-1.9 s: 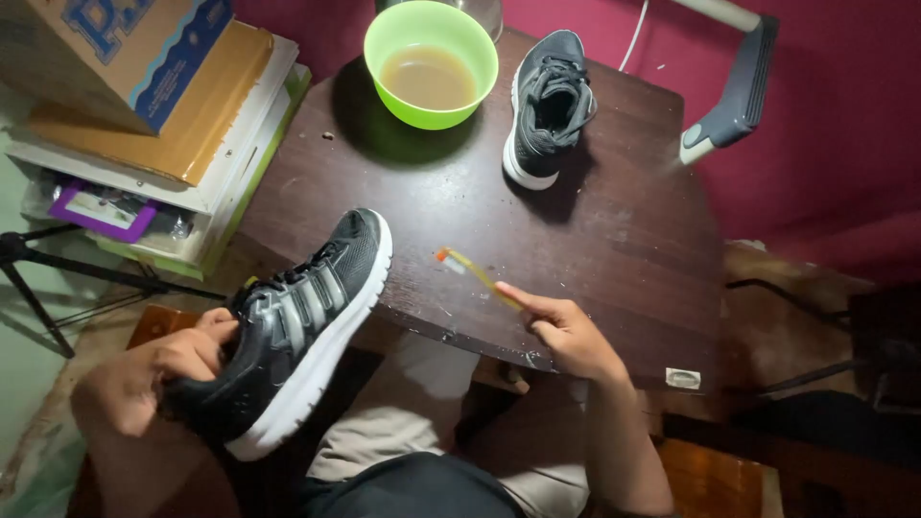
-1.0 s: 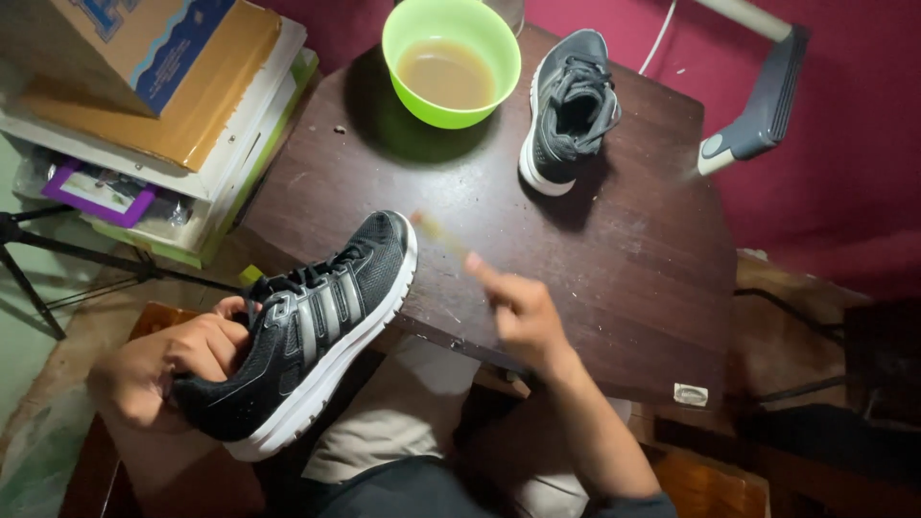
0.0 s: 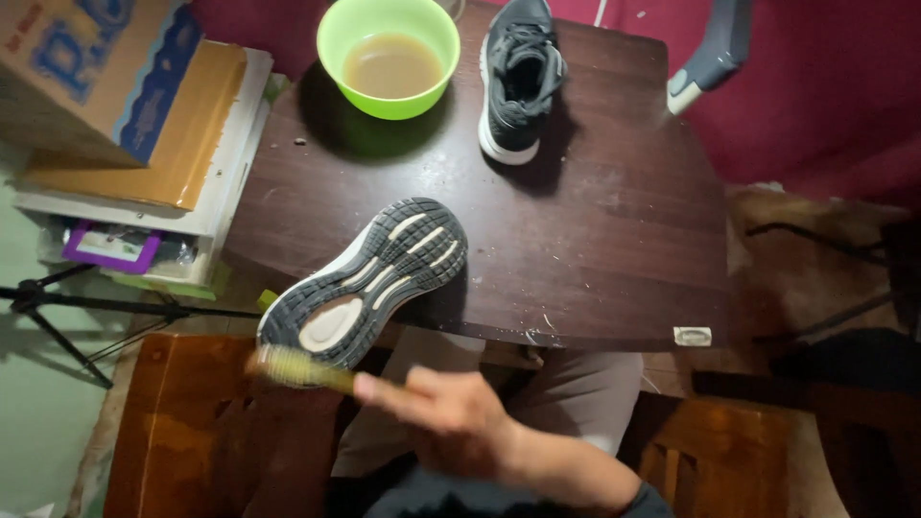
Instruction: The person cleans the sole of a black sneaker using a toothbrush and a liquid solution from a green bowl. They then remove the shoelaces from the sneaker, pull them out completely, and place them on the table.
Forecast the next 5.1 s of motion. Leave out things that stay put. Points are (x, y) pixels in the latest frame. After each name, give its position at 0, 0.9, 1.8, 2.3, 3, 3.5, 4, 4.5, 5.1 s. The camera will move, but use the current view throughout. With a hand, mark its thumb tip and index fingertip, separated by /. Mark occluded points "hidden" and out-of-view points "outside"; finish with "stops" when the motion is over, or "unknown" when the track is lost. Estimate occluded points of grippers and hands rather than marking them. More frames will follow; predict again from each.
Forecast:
yellow toothbrush with orange tip: (343, 380) (469, 270) (404, 328) (423, 331) (461, 255) (418, 283) (367, 343) (442, 269) (510, 241)
left hand: (246, 366)/(279, 356) (257, 359)/(295, 339) (224, 383)/(268, 347) (259, 345)/(304, 307) (259, 339)/(313, 289) (260, 338)/(307, 283) (232, 354)/(274, 278) (223, 364)/(279, 287) (238, 353)/(323, 277)
right hand: (409, 413)/(363, 391) (510, 332)/(481, 285) (448, 370)/(420, 337) (475, 372)/(437, 344) (491, 310)/(469, 273) (452, 321)/(414, 298) (424, 382)/(387, 356) (469, 320)/(444, 284) (528, 280)/(512, 240)

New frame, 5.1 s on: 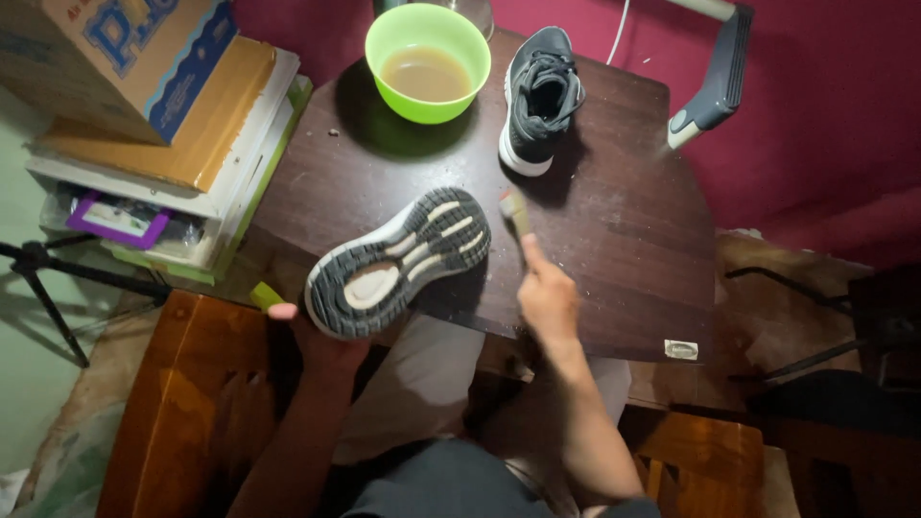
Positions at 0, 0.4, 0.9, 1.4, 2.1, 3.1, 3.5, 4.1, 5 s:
black sneaker with white sole: (399, 262) (398, 261) (395, 268) (397, 271) (403, 274) (620, 110) (607, 121) stops
black sneaker with white sole: (541, 101) (541, 101) (541, 101) (541, 101) (541, 101) (541, 101) (545, 100) (503, 173) (422, 241)
yellow toothbrush with orange tip: (525, 237) (496, 245) (478, 289) (482, 290) (659, 293) (790, 377) (786, 380) (771, 372) (494, 211)
black shoelace: (548, 70) (548, 70) (548, 70) (548, 70) (548, 70) (548, 70) (559, 76) (516, 151) (435, 214)
left hand: (271, 309)/(354, 250) (273, 300)/(335, 266) (269, 310)/(318, 290) (278, 317)/(326, 306) (403, 374)/(398, 335) (633, 188)/(630, 142) (582, 140)/(569, 51) (517, 225)/(512, 168) (379, 253)/(381, 252)
right hand: (538, 275)/(527, 237) (514, 296)/(499, 252) (507, 337)/(486, 297) (517, 355)/(491, 302) (646, 343)/(664, 304) (745, 403)/(787, 388) (741, 406)/(785, 390) (730, 400)/(773, 383) (454, 255)/(478, 268)

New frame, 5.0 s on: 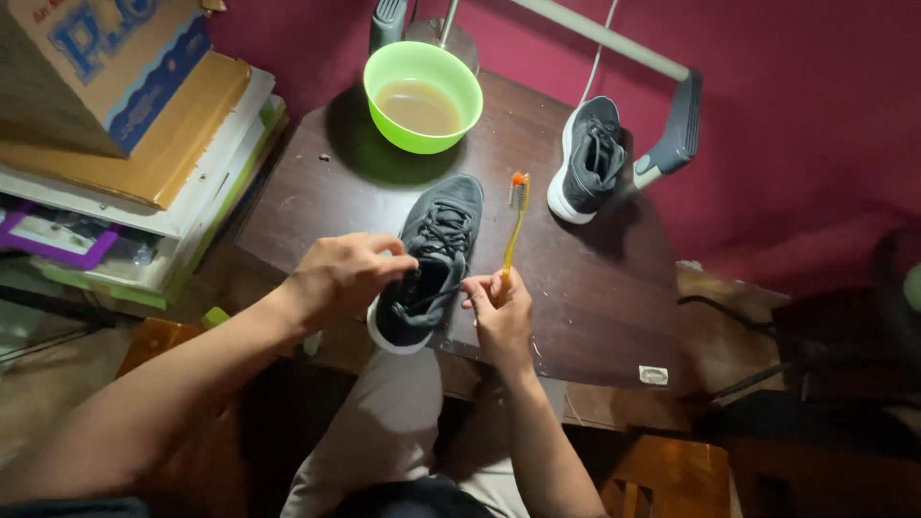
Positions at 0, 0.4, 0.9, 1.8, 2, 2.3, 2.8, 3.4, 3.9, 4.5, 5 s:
black sneaker with white sole: (429, 262) (433, 255) (444, 247) (443, 250) (444, 256) (445, 256) (443, 257) (436, 262) (436, 261) (432, 260) (420, 257)
yellow toothbrush with orange tip: (512, 239) (475, 230) (501, 217) (504, 267) (531, 306) (544, 299) (529, 313) (522, 331) (518, 327) (515, 325) (519, 263)
black shoelace: (445, 236) (448, 232) (454, 231) (452, 237) (453, 248) (451, 253) (447, 256) (441, 263) (442, 261) (440, 258) (428, 244)
left hand: (400, 272)/(403, 272) (422, 271)/(418, 265) (437, 320)/(460, 285) (439, 306)/(418, 231) (419, 285)/(427, 242) (402, 288)/(419, 273) (430, 307)/(427, 265) (416, 280)/(431, 286) (424, 282)/(429, 269) (427, 289)/(427, 258) (420, 287)/(433, 233)
right hand: (469, 279)/(492, 294) (450, 274)/(464, 284) (448, 289)/(476, 280) (447, 293)/(467, 286) (456, 308)/(487, 317) (463, 312)/(497, 315) (453, 316)/(483, 321) (445, 329)/(476, 333) (443, 327)/(473, 328) (442, 327)/(471, 329) (446, 290)/(482, 293)

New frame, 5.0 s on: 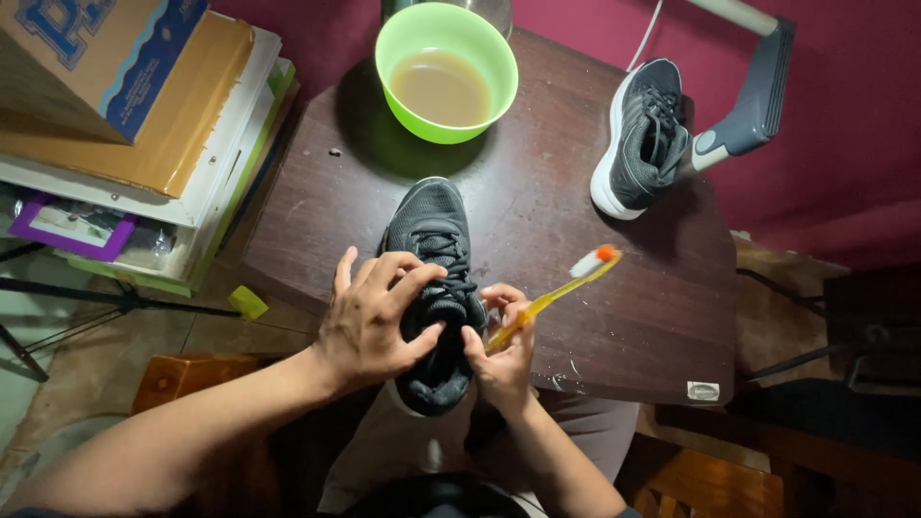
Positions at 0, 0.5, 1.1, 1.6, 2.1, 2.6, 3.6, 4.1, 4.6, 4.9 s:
yellow toothbrush with orange tip: (548, 299) (585, 263) (605, 276) (604, 276) (603, 292) stops
black shoelace: (442, 265) (436, 269) (435, 266) (437, 267) (439, 274) (436, 283) (442, 273) (438, 275) (442, 281) (438, 271)
left hand: (435, 330)/(445, 269) (440, 330)/(439, 251) (418, 341)/(427, 255) (397, 322)/(417, 255) (394, 312)/(399, 220) (360, 285)/(363, 234) (408, 259)/(416, 270) (425, 275)/(421, 284) (432, 300)/(438, 274) (407, 250)/(412, 263)
right hand: (465, 325)/(506, 327) (580, 296)/(577, 290) (604, 304)/(610, 294) (605, 306)/(615, 292) (476, 353)/(468, 322) (693, 391)/(667, 382) (501, 275)/(495, 278) (465, 279)/(459, 282) (465, 299)/(459, 274) (485, 267)/(490, 282)

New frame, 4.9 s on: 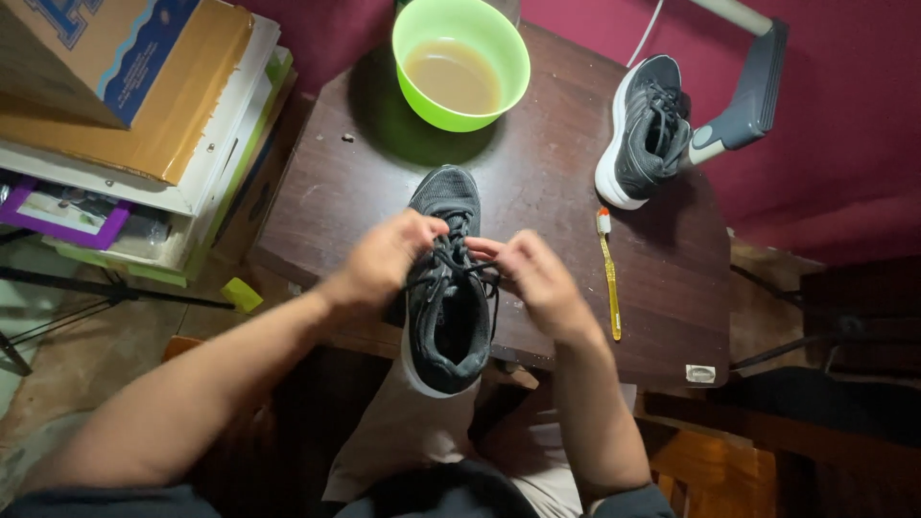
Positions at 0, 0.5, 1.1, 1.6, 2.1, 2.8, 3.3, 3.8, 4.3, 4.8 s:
black sneaker with white sole: (448, 281) (455, 287) (454, 285) (459, 286) (458, 287) (456, 293) (462, 295) (455, 293) (441, 292) (441, 294)
black shoelace: (455, 255) (464, 260) (458, 256) (463, 261) (459, 260) (463, 267) (471, 268) (462, 256) stops
left hand: (424, 234)/(429, 247) (452, 302)/(455, 260) (380, 212)/(390, 220) (443, 287)/(449, 255) (410, 226)/(415, 234) (457, 324)/(457, 280) (439, 297)/(460, 281) (452, 267)/(457, 249) (445, 257)/(447, 255) (454, 278)/(448, 272)
right hand: (501, 251)/(505, 266) (488, 284)/(482, 261) (528, 251)/(525, 254) (497, 282)/(485, 261) (507, 254)/(500, 261) (472, 304)/(474, 302) (581, 357)/(544, 379) (485, 274)/(467, 265) (502, 255)/(497, 255) (472, 277)/(459, 267)

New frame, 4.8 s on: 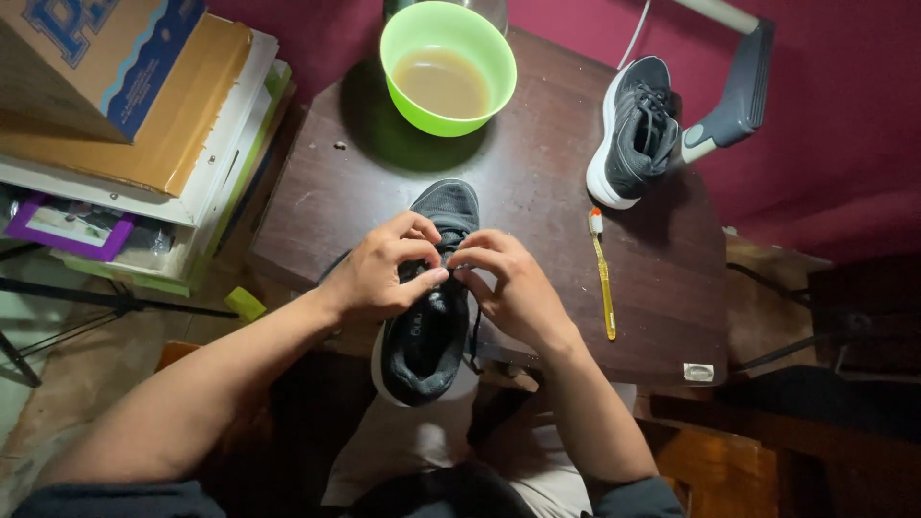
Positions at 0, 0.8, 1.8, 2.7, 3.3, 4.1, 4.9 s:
black sneaker with white sole: (429, 292) (432, 289) (435, 284) (432, 274) (431, 276) (448, 287) (451, 276)
black shoelace: (448, 256) (444, 248) (453, 247) (450, 246) (445, 243) (457, 247) (450, 237)
left hand: (442, 276)/(437, 271) (433, 276)/(429, 265) (434, 262)/(441, 242) (306, 183)/(314, 186) (428, 248)/(426, 244) (366, 223)/(373, 218) (451, 293)/(441, 278)
right hand: (460, 276)/(447, 265) (459, 277)/(448, 257) (472, 275)/(459, 256) (530, 251)/(526, 259) (469, 265)/(458, 262) (534, 236)/(530, 236) (599, 303)/(576, 299)

